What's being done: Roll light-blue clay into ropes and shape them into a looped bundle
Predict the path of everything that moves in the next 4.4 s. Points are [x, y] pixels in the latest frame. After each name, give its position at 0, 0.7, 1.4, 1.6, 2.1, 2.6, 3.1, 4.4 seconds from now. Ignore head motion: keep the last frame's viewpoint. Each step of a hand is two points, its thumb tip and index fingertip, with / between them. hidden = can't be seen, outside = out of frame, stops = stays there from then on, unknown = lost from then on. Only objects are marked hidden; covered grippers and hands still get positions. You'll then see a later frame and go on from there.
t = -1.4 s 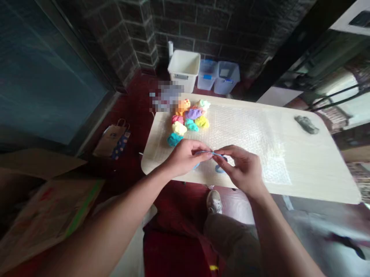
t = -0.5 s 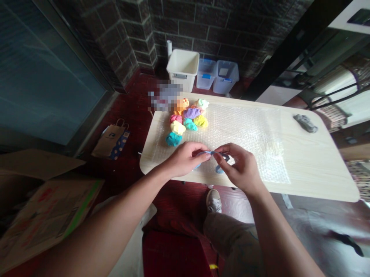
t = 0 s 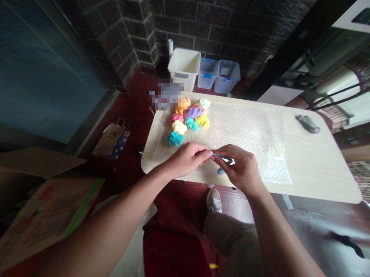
light-blue clay rope: [214, 155] [208, 154] [208, 152] [207, 151] [203, 149] [205, 149] [209, 149] [208, 152]
left hand: [214, 152]/[209, 163] [214, 155]/[212, 158] [209, 154]/[212, 154] [209, 152]/[208, 155] [205, 151]/[204, 153] [209, 149]/[208, 153] [210, 155]/[210, 150] [208, 153]/[202, 161]
right hand: [213, 157]/[210, 154] [215, 155]/[212, 151] [213, 156]/[211, 151] [212, 152]/[208, 151] [207, 152]/[204, 152] [208, 155]/[206, 152] stops

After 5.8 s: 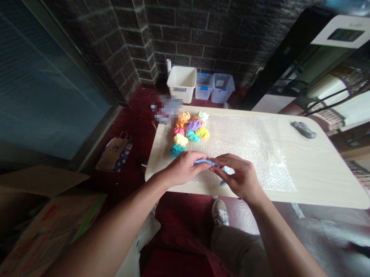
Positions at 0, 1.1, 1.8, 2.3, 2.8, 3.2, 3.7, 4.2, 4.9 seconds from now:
light-blue clay rope: [209, 162] [211, 159] [200, 168] [204, 169] [207, 165] stops
left hand: [210, 164]/[208, 169] [216, 161]/[213, 160] [201, 172]/[199, 175] [207, 172]/[209, 168] [210, 168]/[212, 166] [211, 169]/[211, 162] [207, 166]/[210, 166] stops
right hand: [213, 168]/[207, 162] [217, 163]/[213, 160] [205, 172]/[201, 168] [211, 173]/[207, 169] [211, 170]/[207, 163] [213, 168]/[210, 165] [212, 169]/[209, 165] stops

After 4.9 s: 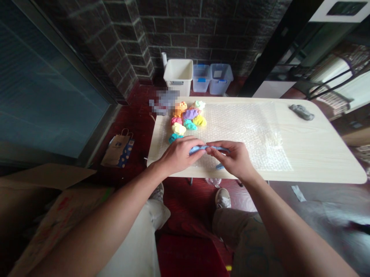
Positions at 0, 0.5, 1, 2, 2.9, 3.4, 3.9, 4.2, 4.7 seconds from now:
left hand: [204, 150]/[206, 148] [204, 151]/[205, 147] [202, 148]/[206, 146] [203, 148]/[206, 146] [203, 146]/[204, 148] [204, 147]/[204, 148] [202, 148]/[203, 149] [203, 148]/[202, 152] [205, 148]/[198, 155]

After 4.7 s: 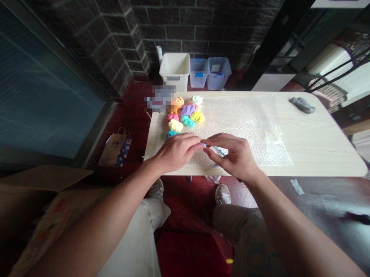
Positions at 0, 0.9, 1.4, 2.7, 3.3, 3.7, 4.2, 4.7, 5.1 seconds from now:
light-blue clay rope: [206, 146] [199, 145] [202, 145] [203, 144] [200, 143] [198, 141] [199, 142] [214, 136] [219, 149]
left hand: [204, 145]/[196, 152] [203, 150]/[202, 147] [200, 147]/[196, 153] [201, 145]/[202, 146] [200, 146]/[199, 144] [199, 145]/[199, 139] [202, 148]/[201, 141] [210, 138]/[211, 137] [210, 126]/[212, 129]
right hand: [206, 149]/[199, 145] [205, 147]/[203, 146] [204, 148]/[200, 146] [204, 148]/[202, 145] [205, 146]/[201, 143] [206, 145]/[203, 141] [205, 144]/[202, 140] [216, 140]/[212, 138] [214, 129]/[209, 127]

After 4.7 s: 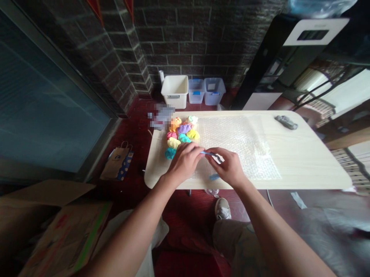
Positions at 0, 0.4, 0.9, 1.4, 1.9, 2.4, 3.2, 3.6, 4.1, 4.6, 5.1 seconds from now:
light-blue clay rope: [206, 153] [210, 165] [187, 141] [187, 142] [190, 142] [188, 141] [187, 143] [184, 145] [189, 143] stops
left hand: [203, 154]/[204, 153] [202, 144]/[204, 146] [183, 140]/[187, 142] [185, 144]/[187, 141] [186, 142]/[190, 144] [187, 142]/[190, 141] [187, 144]/[190, 143] [189, 147]/[187, 140] [186, 143]/[190, 144] [189, 146]/[189, 146] [188, 145]/[190, 143]
right hand: [207, 156]/[204, 154] [205, 146]/[201, 145] [188, 141]/[182, 140] [191, 144]/[190, 141] [192, 146]/[189, 142] [192, 144]/[188, 141] [192, 144]/[188, 142] [191, 146]/[187, 144] [191, 146]/[189, 144] [191, 144]/[187, 142] [191, 144]/[188, 141]

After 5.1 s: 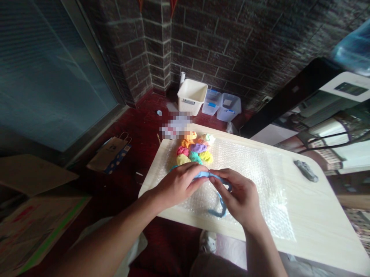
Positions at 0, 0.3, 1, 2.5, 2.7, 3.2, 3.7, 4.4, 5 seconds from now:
light-blue clay rope: [206, 175] [206, 175] [201, 176] [199, 174] [199, 174] [199, 174] [200, 174] [196, 173] [197, 175]

